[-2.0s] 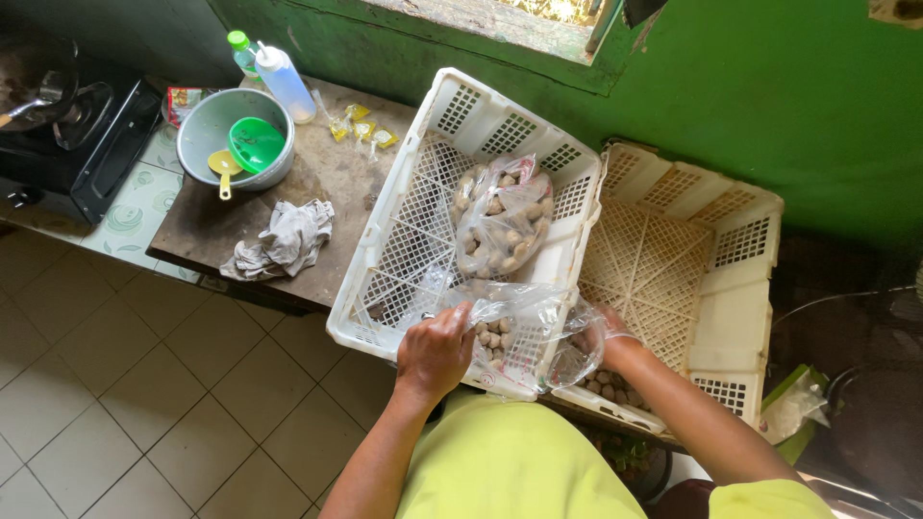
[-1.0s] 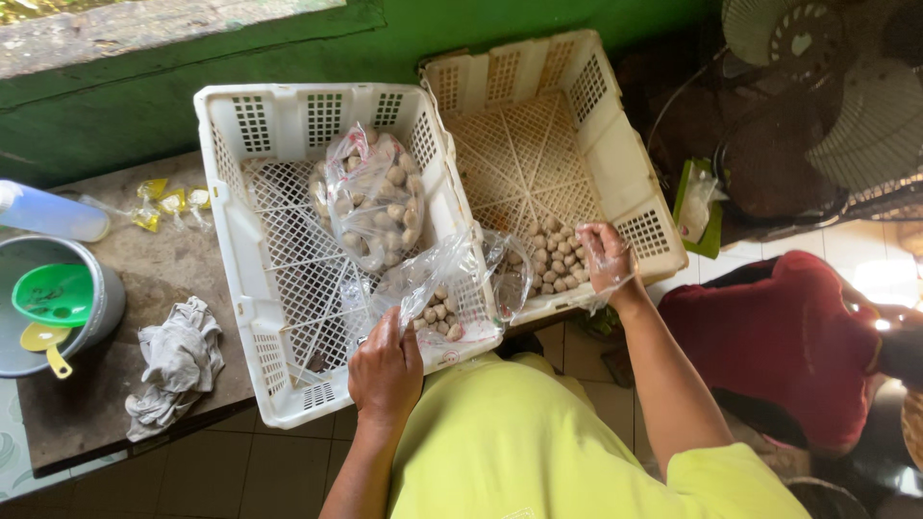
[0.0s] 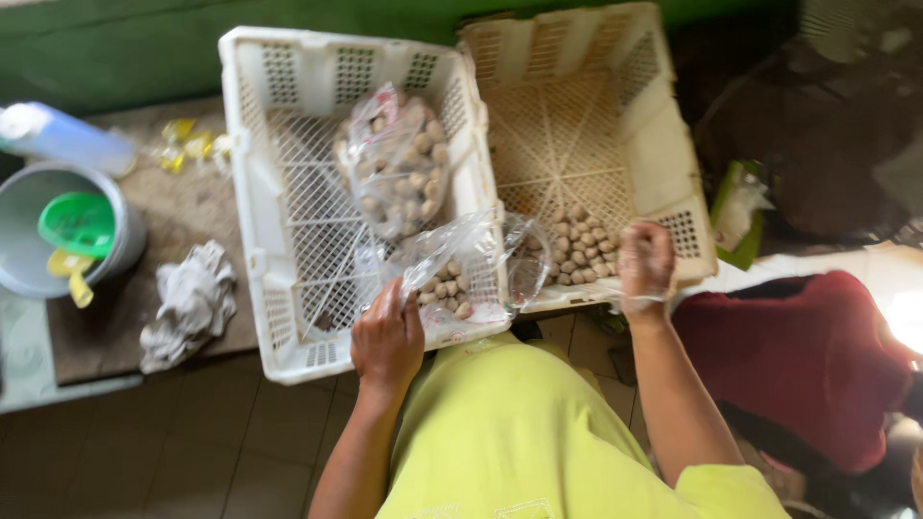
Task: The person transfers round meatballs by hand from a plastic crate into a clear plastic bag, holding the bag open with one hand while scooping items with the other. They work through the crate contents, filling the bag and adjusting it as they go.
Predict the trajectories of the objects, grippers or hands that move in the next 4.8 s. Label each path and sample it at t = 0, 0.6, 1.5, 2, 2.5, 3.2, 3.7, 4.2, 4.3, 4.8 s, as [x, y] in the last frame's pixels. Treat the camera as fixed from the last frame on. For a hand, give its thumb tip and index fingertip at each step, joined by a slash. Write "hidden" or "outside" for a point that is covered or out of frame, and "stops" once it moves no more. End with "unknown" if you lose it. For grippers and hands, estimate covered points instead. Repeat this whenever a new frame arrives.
left hand: [410, 295]/[400, 280] [391, 297]/[381, 282] [381, 296]/[368, 282] [410, 280]/[382, 256] [406, 285]/[412, 269] [403, 310]/[395, 291] [409, 298]/[401, 282] [424, 283]/[411, 269] [425, 283]/[413, 269] [426, 282]/[419, 269]
right hand: [631, 229]/[633, 225] [546, 280]/[537, 263] [629, 250]/[625, 247] [618, 235]/[615, 229] [489, 309]/[478, 281] [617, 256]/[613, 237] [582, 216]/[567, 205] [559, 211]/[551, 209] [561, 211]/[556, 207] [605, 214]/[599, 205]

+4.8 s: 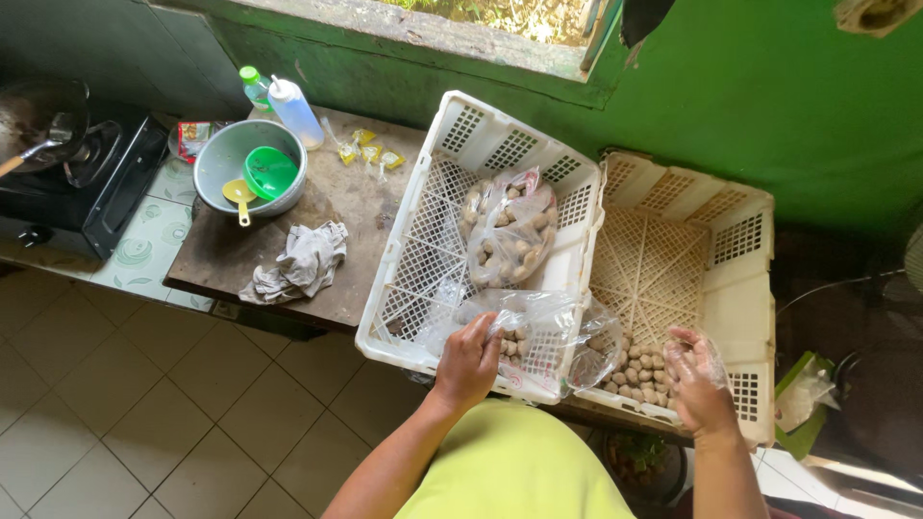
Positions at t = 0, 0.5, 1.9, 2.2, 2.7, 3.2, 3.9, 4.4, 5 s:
open clear plastic bag with meatballs: [526, 334] [520, 338] [500, 339] stops
left hand: [499, 330]/[496, 317] [492, 326]/[495, 318] [464, 332]/[467, 319] [457, 331]/[463, 320] [462, 331]/[468, 321] [458, 330]/[464, 320] [457, 333]/[462, 322] [438, 334]/[441, 322] [468, 328]/[472, 318]
right hand: [670, 346]/[667, 336] [539, 365]/[541, 335] [614, 369]/[601, 360] [592, 346]/[576, 332] [628, 369]/[607, 350] [631, 360]/[628, 358] [627, 310]/[623, 299] [601, 322]/[606, 328] [541, 376]/[528, 347]

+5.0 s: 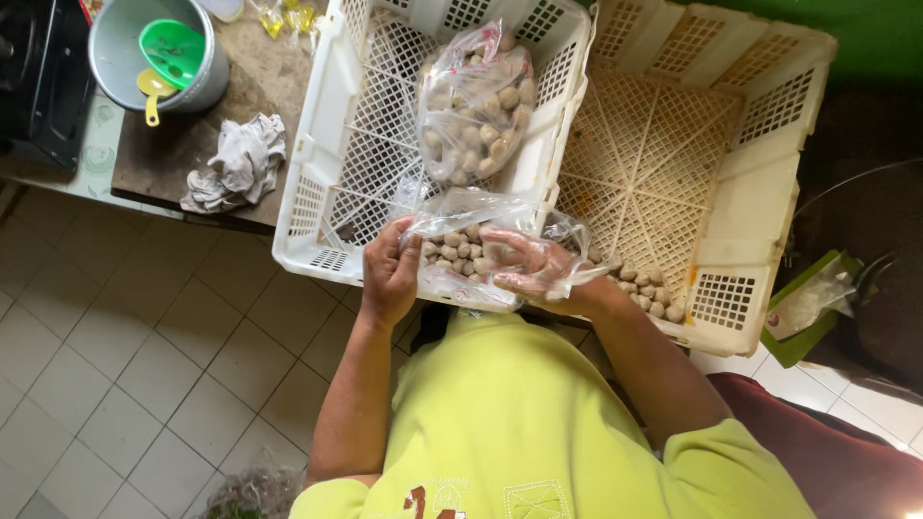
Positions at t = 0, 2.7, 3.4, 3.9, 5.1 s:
open clear plastic bag with meatballs: [464, 245] [535, 230] [457, 238] [471, 245] [477, 238]
left hand: [418, 233]/[424, 222] [364, 335]/[194, 301] [420, 249]/[379, 195] [421, 241]/[420, 230] [442, 261]/[435, 213]
right hand: [502, 283]/[493, 252] [656, 291]/[639, 278] [532, 298]/[496, 242] [667, 276]/[681, 263] [653, 268]/[668, 259]

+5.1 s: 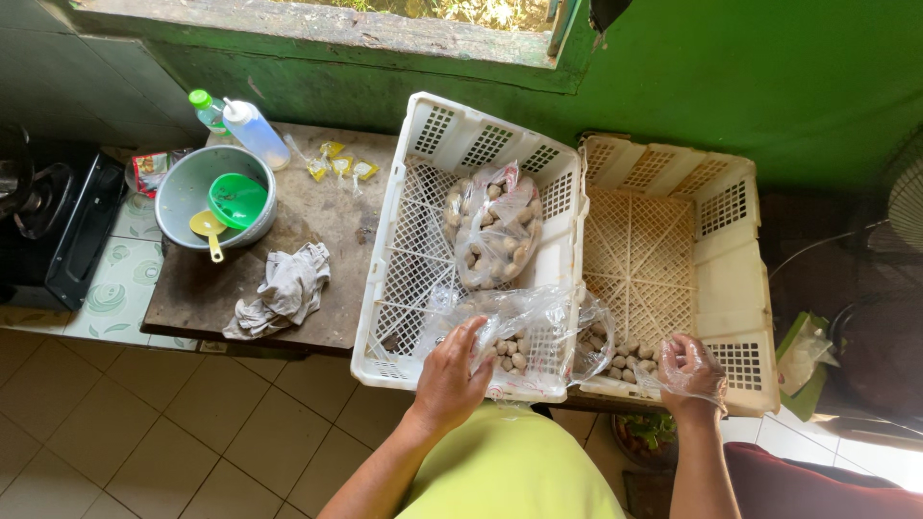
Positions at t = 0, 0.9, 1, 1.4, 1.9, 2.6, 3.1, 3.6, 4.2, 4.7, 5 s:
left hand: [491, 360]/[483, 315] [458, 346]/[452, 334] [453, 344]/[446, 334] [445, 345]/[437, 335] [439, 349]/[429, 341] [441, 351]/[429, 344] [446, 349]/[437, 343] [442, 346]/[433, 340] [432, 342]/[422, 335] [454, 342]/[451, 334] [454, 343]/[452, 336]
right hand: [664, 345]/[674, 335] [640, 349]/[650, 340] [638, 352]/[646, 342] [605, 330]/[601, 302] [617, 360]/[590, 322] [653, 378]/[654, 348] [631, 388]/[636, 365] [618, 347]/[607, 329] [622, 370]/[626, 352] [628, 358]/[640, 351] [635, 355]/[651, 346]

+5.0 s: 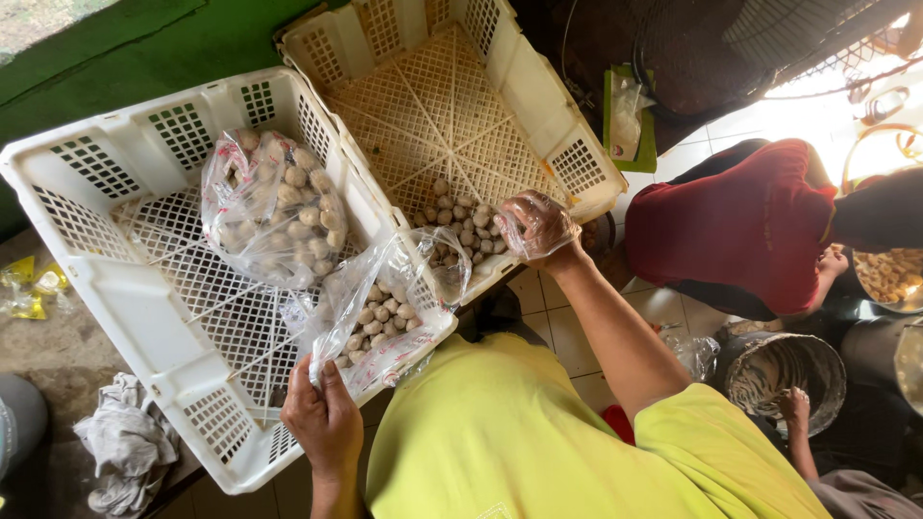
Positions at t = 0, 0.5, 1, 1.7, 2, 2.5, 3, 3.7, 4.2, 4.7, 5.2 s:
left hand: [326, 360]/[323, 352] [319, 358]/[317, 352] [324, 358]/[320, 349] [329, 348]/[321, 342] [329, 349]/[319, 344] [332, 348]/[322, 341] [339, 340]/[329, 337] [324, 351]/[320, 343] [332, 343]/[319, 337] [335, 340]/[321, 336] [337, 336]/[321, 330]
right hand: [499, 223]/[505, 207] [501, 228]/[503, 211] [499, 232]/[499, 222] [448, 190]/[462, 193] [442, 290]/[410, 282] [476, 210]/[455, 206] [479, 276]/[469, 265] [496, 209]/[483, 200] [494, 146]/[487, 150] [425, 286]/[411, 284] [438, 200]/[441, 207]

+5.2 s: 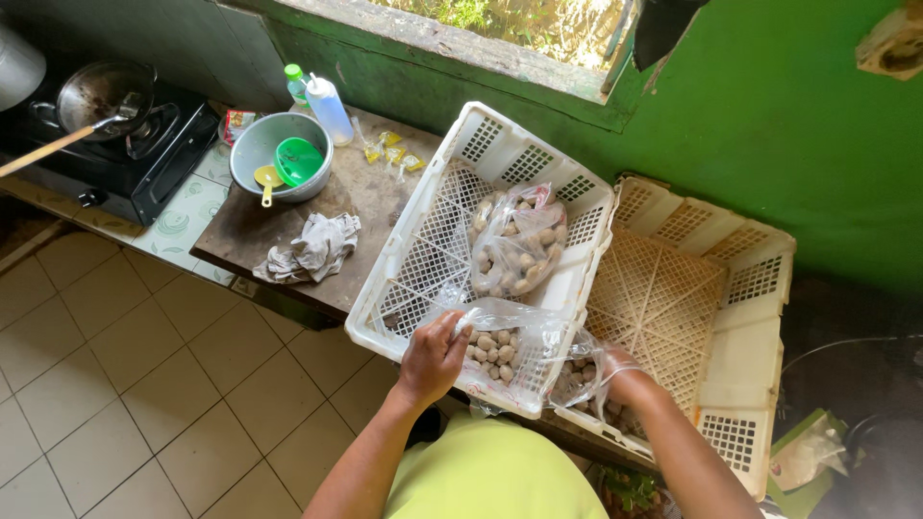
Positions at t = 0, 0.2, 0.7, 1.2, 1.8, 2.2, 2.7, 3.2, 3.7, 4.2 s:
left hand: [468, 330]/[464, 317] [469, 329]/[462, 316] [468, 330]/[463, 318] [461, 332]/[459, 323] [453, 327]/[452, 322] [454, 330]/[451, 324] [440, 329]/[441, 323] [451, 328]/[450, 321] stops
right hand: [593, 343]/[587, 350] [584, 350]/[578, 359] [604, 346]/[602, 348] [540, 375]/[532, 343] [607, 357]/[599, 350] [526, 395]/[516, 361] [570, 343]/[561, 323] [610, 369]/[601, 364] [551, 380]/[540, 353] [619, 396]/[606, 376]

